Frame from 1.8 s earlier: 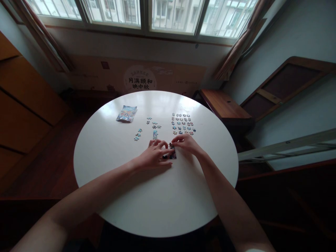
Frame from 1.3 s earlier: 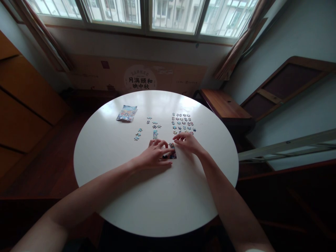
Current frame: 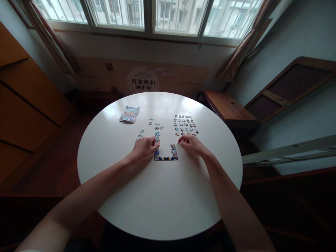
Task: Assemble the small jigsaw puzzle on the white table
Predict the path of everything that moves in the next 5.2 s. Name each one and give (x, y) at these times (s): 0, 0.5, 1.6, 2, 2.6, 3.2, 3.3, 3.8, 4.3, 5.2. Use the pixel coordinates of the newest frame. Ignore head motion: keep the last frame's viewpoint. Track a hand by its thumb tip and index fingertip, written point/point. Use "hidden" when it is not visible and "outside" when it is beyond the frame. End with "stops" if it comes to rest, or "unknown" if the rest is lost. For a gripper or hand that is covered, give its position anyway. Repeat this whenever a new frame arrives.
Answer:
left hand: (159, 143)/(154, 146) (157, 142)/(157, 137) stops

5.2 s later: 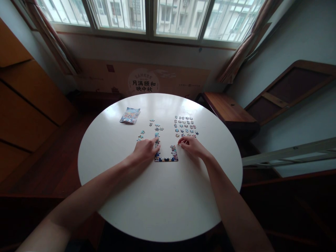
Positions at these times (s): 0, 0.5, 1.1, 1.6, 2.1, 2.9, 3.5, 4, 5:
small jigsaw piece: (157, 130) (157, 130) (157, 130) (157, 130) (157, 130) (157, 130) (157, 128) (175, 137) (174, 144)
left hand: (159, 146)/(157, 139) (159, 146)/(158, 139) (159, 146)/(158, 139) (159, 146)/(158, 139) (159, 146)/(158, 138) (160, 146)/(159, 140) (160, 147)/(158, 142) (159, 146)/(158, 139) (171, 165)/(177, 157)
right hand: (182, 144)/(178, 145) (182, 144)/(178, 145) (182, 144)/(178, 145) (182, 144)/(178, 144) (182, 144)/(178, 145) (158, 129)/(157, 128) (157, 129)/(156, 128) (173, 138)/(174, 137) (174, 142)/(172, 142)

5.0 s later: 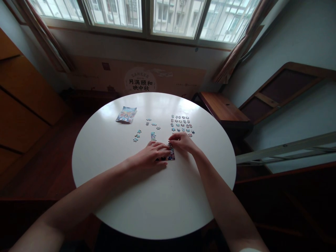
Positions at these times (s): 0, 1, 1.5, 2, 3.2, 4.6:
left hand: (168, 163)/(173, 155) (167, 163)/(173, 155) (160, 156)/(161, 139) (157, 159)/(159, 140) (160, 155)/(160, 146) (159, 156)/(160, 145)

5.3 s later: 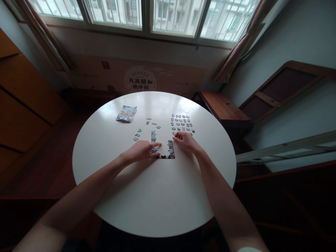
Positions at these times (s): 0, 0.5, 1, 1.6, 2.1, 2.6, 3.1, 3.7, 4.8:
small jigsaw piece: (148, 122) (148, 122) (148, 122) (161, 122) (170, 135) (170, 139) stops
left hand: (159, 154)/(161, 145) (158, 152)/(159, 142) (158, 153)/(159, 144) (161, 151)/(158, 145) (168, 161)/(172, 147) (167, 165)/(174, 151) stops
right hand: (173, 138)/(174, 141) (160, 129)/(160, 129) (147, 123)/(148, 122) (161, 122)/(160, 121) (171, 135)/(171, 135) (171, 138)/(169, 138) (171, 138)/(168, 138) (172, 137)/(170, 137) (170, 138)/(167, 137)

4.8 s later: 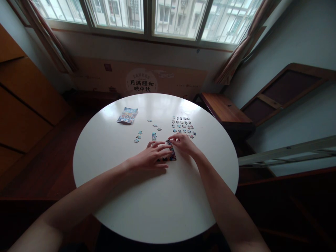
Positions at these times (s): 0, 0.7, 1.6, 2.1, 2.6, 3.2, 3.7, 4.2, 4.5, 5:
small jigsaw piece: (160, 130) (160, 130) (160, 130) (160, 130) (160, 129) (168, 130) (170, 137) stops
left hand: (168, 167)/(174, 154) (165, 156)/(168, 150) (164, 157)/(165, 156) (164, 158)/(165, 157) (165, 157)/(167, 153) (166, 157)/(171, 149) (168, 169)/(175, 155) stops
right hand: (171, 140)/(168, 139) (171, 141)/(170, 141) (173, 138)/(170, 138) (163, 131)/(162, 129) (159, 130)/(158, 128) (167, 129)/(165, 128) (170, 137)/(170, 136) (170, 138)/(169, 138) stops

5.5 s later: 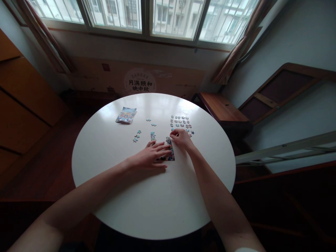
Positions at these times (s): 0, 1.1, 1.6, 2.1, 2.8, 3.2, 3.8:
left hand: (167, 168)/(173, 153) (167, 168)/(173, 153) (159, 146)/(160, 142) (159, 147)/(159, 146) stops

